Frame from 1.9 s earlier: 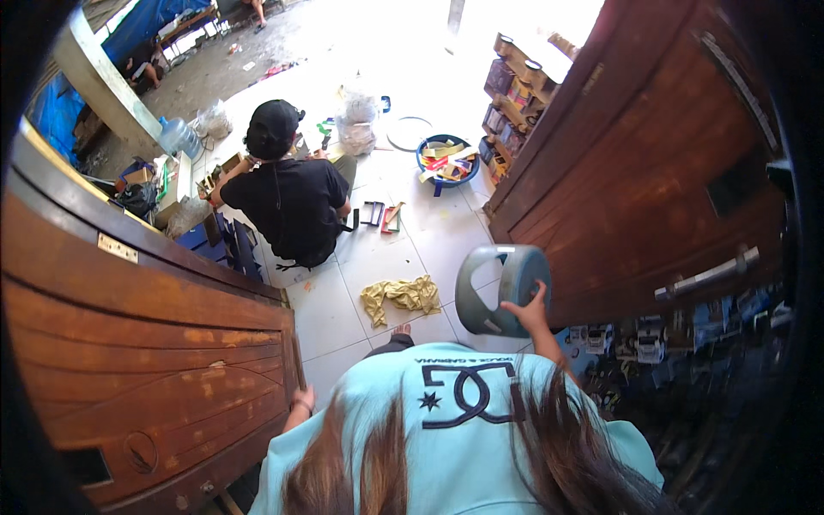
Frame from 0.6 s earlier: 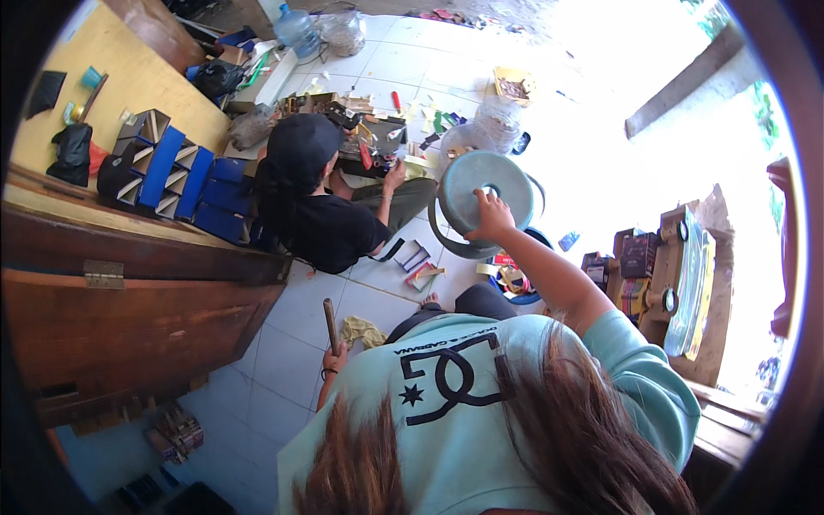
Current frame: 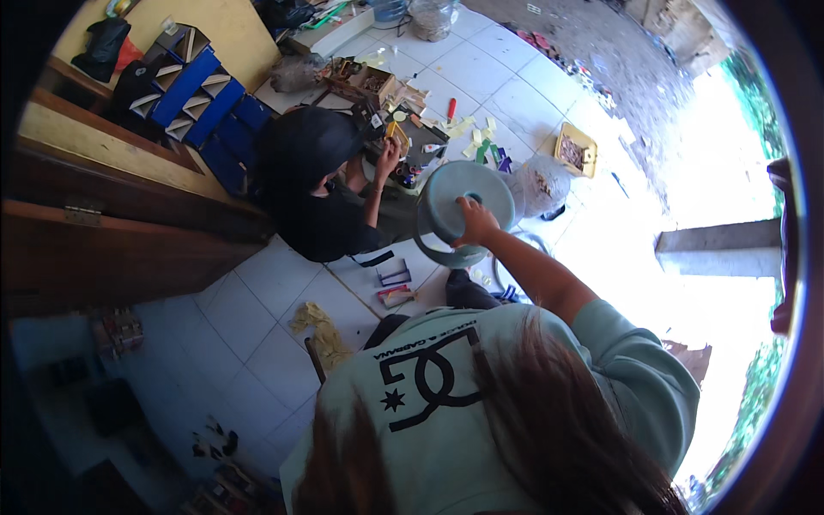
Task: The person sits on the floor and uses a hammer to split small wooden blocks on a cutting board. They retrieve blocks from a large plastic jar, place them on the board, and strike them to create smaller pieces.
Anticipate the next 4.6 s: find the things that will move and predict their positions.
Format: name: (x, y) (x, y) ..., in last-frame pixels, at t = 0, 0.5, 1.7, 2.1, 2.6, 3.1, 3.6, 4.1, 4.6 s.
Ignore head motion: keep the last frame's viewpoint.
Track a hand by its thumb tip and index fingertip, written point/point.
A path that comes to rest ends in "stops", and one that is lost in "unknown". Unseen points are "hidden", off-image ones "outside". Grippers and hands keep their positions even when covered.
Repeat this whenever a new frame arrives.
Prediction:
gray-green plastic stool: (463, 211) (469, 198) (456, 204) (450, 211) (446, 209) (436, 211) (438, 213) (415, 211) (372, 197)
wooden-handled hammer: (317, 363) (348, 364) (348, 344) (349, 348) (370, 277) (413, 200) (355, 300) (363, 333) (405, 346)
left hand: (334, 372)/(336, 373) (374, 370)/(374, 369) (365, 351)/(365, 351) (365, 356)/(365, 354) (390, 290)/(389, 286) (421, 232)/(422, 238) (370, 321)/(367, 324) (393, 355)/(389, 350) (423, 345)/(417, 346)
right hand: (453, 248)/(459, 198) (477, 231)/(462, 187) (467, 242)/(449, 199) (463, 248)/(441, 207) (457, 238)/(439, 218) (451, 251)/(428, 211) (453, 251)/(426, 214) (426, 246)/(408, 207) (470, 180)/(472, 173)

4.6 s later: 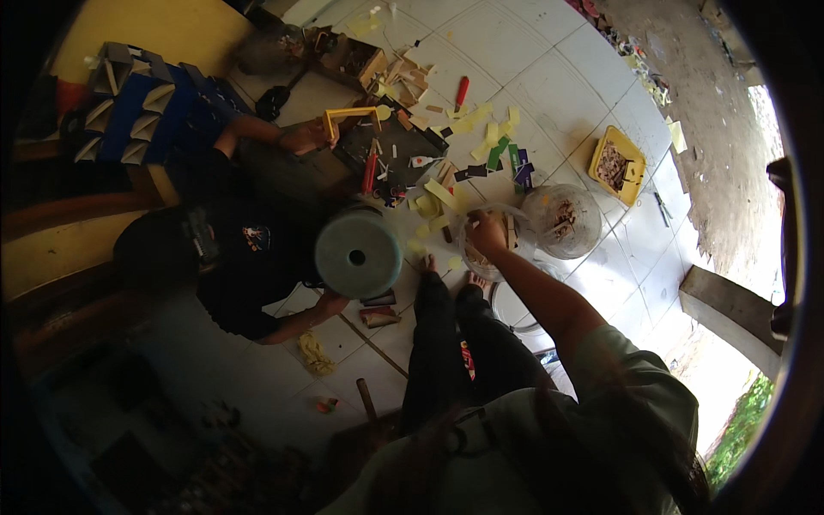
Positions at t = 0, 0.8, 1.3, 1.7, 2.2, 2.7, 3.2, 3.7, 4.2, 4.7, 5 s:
wooden-handled hammer: (367, 400) hidden hidden hidden hidden hidden (355, 405) (358, 338) (420, 276) (554, 281) (597, 263)
dark wooden cutting board with legs: (389, 152) (389, 152) (389, 152) (389, 152) (393, 153) (410, 143) (506, 159) (658, 366) (656, 421) (675, 375) (699, 338)
scissors: hidden (423, 169) (398, 182) (415, 244) (406, 232) (406, 232) (406, 232) (406, 232) hidden hidden hidden
left hand: (385, 404)/(380, 399) (385, 243)/(385, 235) (368, 207)/(367, 203) (359, 187)/(364, 180) (361, 222)/(363, 217) (353, 266)/(355, 260) (341, 295)/(340, 287) (337, 269)/(338, 256) (357, 281)/(355, 269) (566, 302)/(557, 307) (613, 274)/(604, 277)
right hand: (463, 227)/(468, 213) (422, 181)/(429, 177) (400, 193)/(409, 187) (419, 250)/(428, 244) (426, 158)/(423, 157) (417, 128)/(436, 131) (538, 154)/(548, 150) (680, 373)/(683, 366) (670, 445)/(667, 441) (679, 391)/(678, 390) (706, 353)/(705, 352)

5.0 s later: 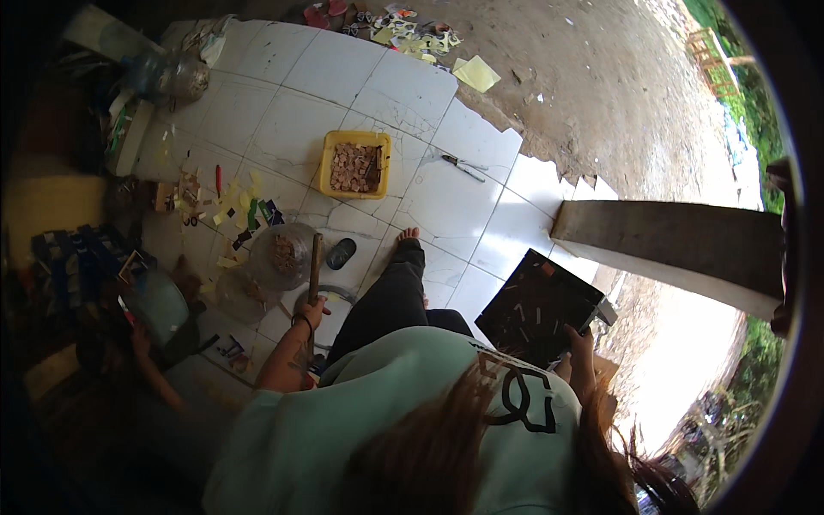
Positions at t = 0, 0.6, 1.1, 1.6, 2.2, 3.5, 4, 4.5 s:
wooden-handled hammer: (313, 286) (373, 386) (433, 393) (453, 374) (451, 305) (390, 243) stops
dark wooden cutting board with legs: (541, 312) (500, 207) (402, 262) (411, 240) (388, 248) stops
left hand: (319, 294)/(322, 298) (395, 385)/(399, 382) (450, 385)/(454, 381) (465, 364)/(465, 360) (448, 303)/(440, 302) (338, 408)/(310, 417) unknown
right hand: (565, 325)/(573, 321) (506, 216)/(515, 202) (412, 251)/(409, 236) (405, 207)/(416, 202) (420, 255)/(402, 243) (410, 293)/(393, 260) unknown

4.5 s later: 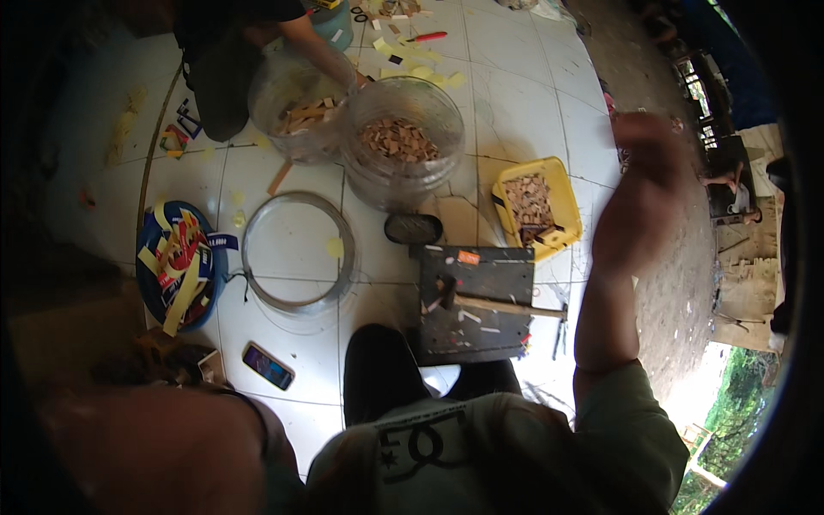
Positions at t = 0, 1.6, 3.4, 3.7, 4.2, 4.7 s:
large clear jar of small wooden blocks: (400, 143) (400, 143) (400, 143) (402, 143) (415, 172) (360, 218)
right hand: (620, 202)/(614, 163) (550, 342)/(549, 332) (470, 225)/(473, 177) (416, 196)/(425, 174) (392, 184)/(417, 192) (326, 253)/(351, 243)

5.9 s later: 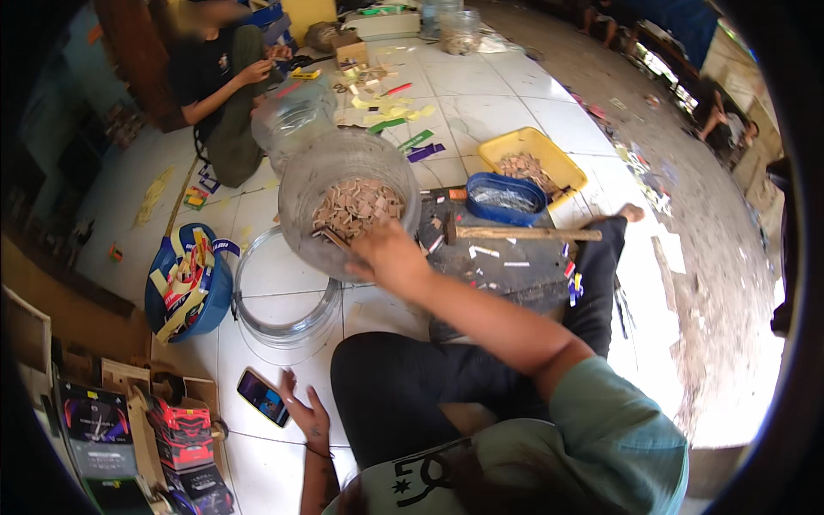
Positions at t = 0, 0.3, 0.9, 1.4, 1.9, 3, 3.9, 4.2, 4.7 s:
large clear jar of small wooden blocks: (349, 203) (349, 259) (348, 273) (349, 275) (348, 271) (353, 266) (354, 268) (355, 270) (333, 224)
handful of small wooden blocks: hidden hidden hidden hidden hidden hidden hidden (364, 292) (324, 235)
left hand: (308, 386)/(282, 371) (289, 273)/(248, 250) (310, 309)/(277, 264) (316, 313)/(281, 271) (318, 293)/(284, 261) (319, 289)/(285, 262) (317, 294)/(283, 268) (310, 296)/(278, 271) (266, 220)/(256, 208)
right hand: (351, 270)/(363, 256) (376, 343)/(383, 335) (378, 263)/(341, 239) (353, 287)/(354, 277) (358, 268)/(359, 248) (372, 300)/(360, 272) (375, 305)/(356, 282) (369, 310)/(355, 287) (307, 237)/(306, 226)

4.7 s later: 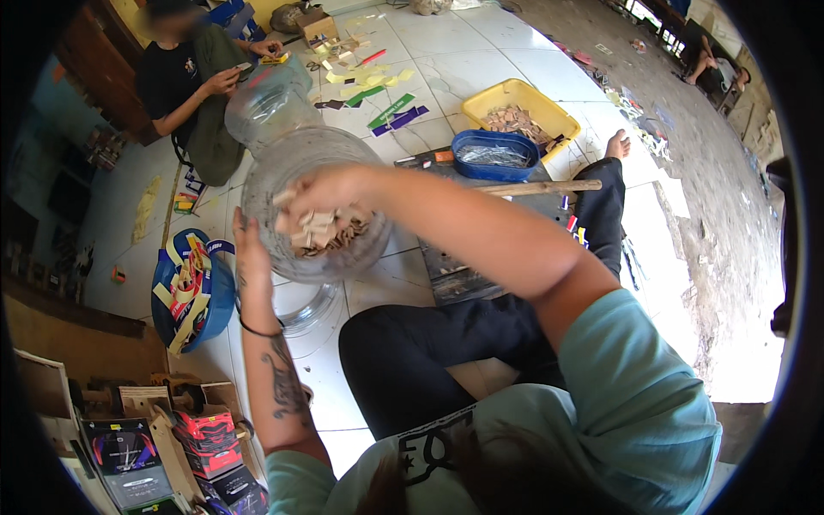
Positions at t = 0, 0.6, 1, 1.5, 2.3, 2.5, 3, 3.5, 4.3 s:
large clear jar of small wooden blocks: (319, 206) (305, 197) stops
handful of small wooden blocks: (309, 221) (474, 220) (485, 221) stops
small square wooden block: hidden hidden (447, 244) (447, 244) (440, 244) (440, 243) (454, 251) (460, 253) (460, 254)
small metal nail: hidden hidden hidden hidden (501, 148) (510, 131) (497, 213) (477, 235) (463, 244)
left hand: (250, 215)/(240, 205) (313, 336)/(276, 325) (380, 428)/(357, 418) (359, 431)/(346, 424) (445, 248)/(437, 231) (447, 236)/(439, 217) (456, 254)/(453, 243) (461, 260)/(458, 249) (461, 262)/(457, 251)
right hand: (291, 227)/(290, 215) (469, 227)/(462, 203) (488, 194)/(464, 178) (499, 162)/(499, 157) (505, 150)/(501, 147) (512, 136)/(507, 130) (500, 218)/(495, 205) (480, 236)/(479, 230) (466, 242)/(467, 237)

